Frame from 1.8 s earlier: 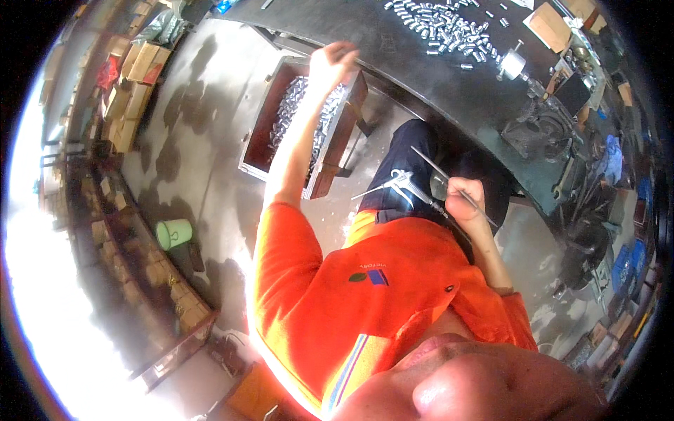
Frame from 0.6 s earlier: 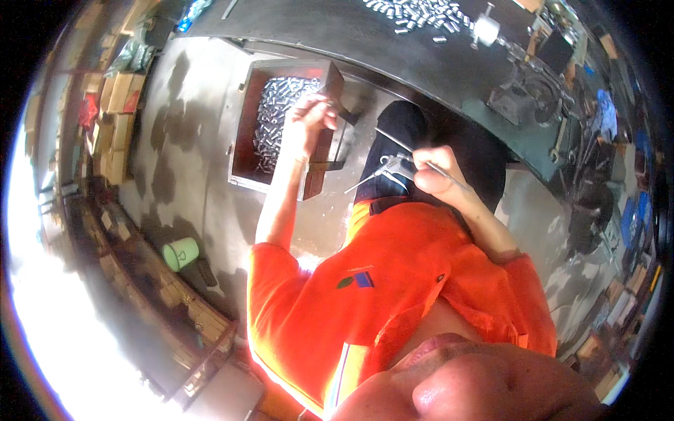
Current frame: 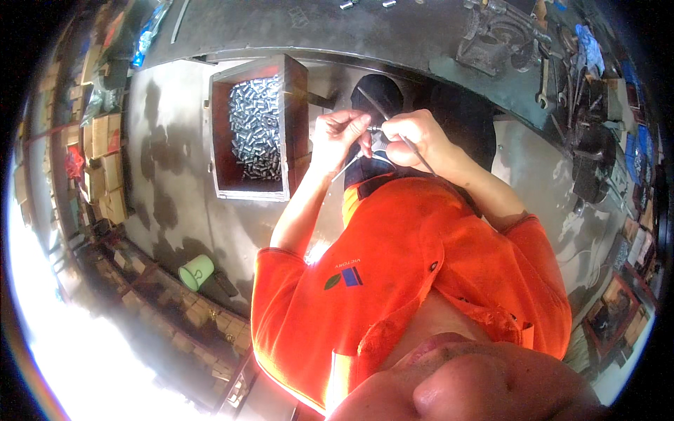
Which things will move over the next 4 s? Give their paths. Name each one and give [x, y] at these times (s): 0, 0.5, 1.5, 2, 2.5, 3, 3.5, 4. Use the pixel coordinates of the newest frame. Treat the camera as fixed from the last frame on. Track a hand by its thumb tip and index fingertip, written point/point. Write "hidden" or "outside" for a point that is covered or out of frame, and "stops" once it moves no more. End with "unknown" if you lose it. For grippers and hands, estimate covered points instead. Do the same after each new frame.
long thin metal file: [398, 133] [411, 127] [430, 112] [434, 125] [437, 122] [442, 126] [429, 126] [430, 129]
short metal plug tool: [381, 131] [388, 123] [416, 113] [417, 121] [421, 118] [426, 123] [413, 125] [412, 126]
small silver metal sleeve: [370, 129] [368, 117] [325, 81] [336, 54] outside hidden hidden hidden
left hand: [366, 118]/[370, 124] [376, 128]/[376, 115] [334, 83]/[327, 78] [322, 54]/[341, 50] outside [270, 47]/[265, 39] [262, 121]/[253, 123] [267, 128]/[259, 130]
right hand: [388, 144]/[400, 143] [399, 140]/[415, 139] [432, 129]/[445, 131] [429, 143]/[445, 141] [433, 138]/[445, 139] [440, 139]/[450, 140] [429, 142]/[441, 139] [432, 140]/[438, 140]

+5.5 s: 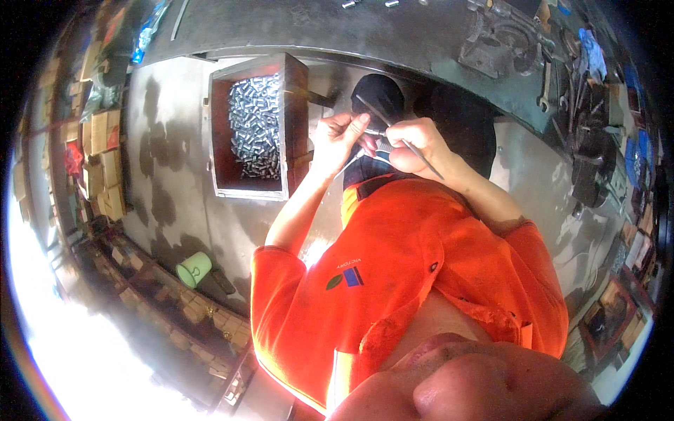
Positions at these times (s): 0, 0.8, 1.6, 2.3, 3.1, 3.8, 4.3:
long thin metal file: [400, 137] [418, 130] [396, 137] [381, 128] [425, 131] [415, 136] [418, 138]
short metal plug tool: [380, 134] [401, 126] hidden hidden [404, 128] [398, 135] [401, 136]
small silver metal sleeve: [368, 132] [361, 115] [333, 111] [358, 124] outside hidden hidden
left hand: [367, 119]/[370, 130] [372, 123]/[371, 114] [338, 114]/[338, 103] [361, 124]/[364, 103] outside [246, 134]/[241, 131] [252, 121]/[247, 121]
right hand: [392, 154]/[403, 150] [415, 146]/[428, 145] [388, 149]/[400, 150] [370, 134]/[378, 133] [421, 146]/[435, 147] [413, 152]/[429, 148] [416, 155]/[428, 152]

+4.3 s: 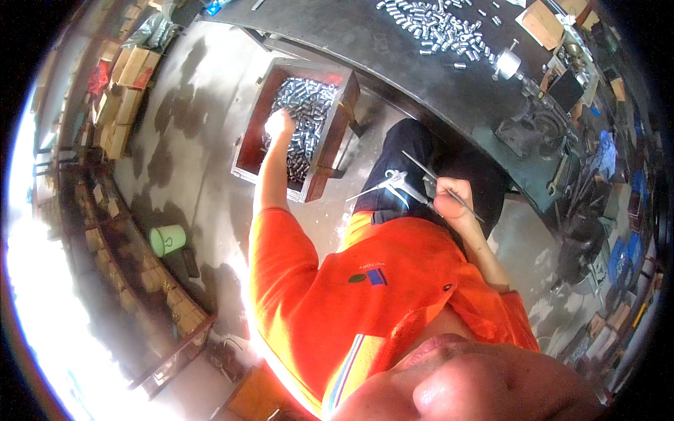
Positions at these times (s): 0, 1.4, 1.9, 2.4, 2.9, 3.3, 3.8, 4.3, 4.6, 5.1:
long thin metal file: [443, 186] hidden [436, 186] [441, 183] [438, 183] [430, 185] [438, 181] [447, 182] [442, 196] [431, 179]
small silver metal sleeve: hidden hidden hidden [384, 148] [406, 171] [408, 175] [416, 169] [392, 149] [383, 145] [397, 150]
left hand: [289, 120]/[283, 118] [289, 132]/[292, 124] [284, 134]/[280, 135] [372, 145]/[384, 141] [401, 154]/[405, 169] [411, 168]/[410, 168] [420, 171]/[421, 167] [395, 151]/[395, 145] [389, 148]/[389, 140] [403, 157]/[406, 144]
right hand: [437, 200]/[448, 200] [427, 199]/[436, 200] [425, 198]/[434, 197] [434, 199]/[445, 200] [429, 194]/[439, 196] [421, 196]/[428, 194] [426, 189]/[437, 194] [443, 201]/[457, 202] [437, 218]/[454, 214] [418, 186]/[428, 188]

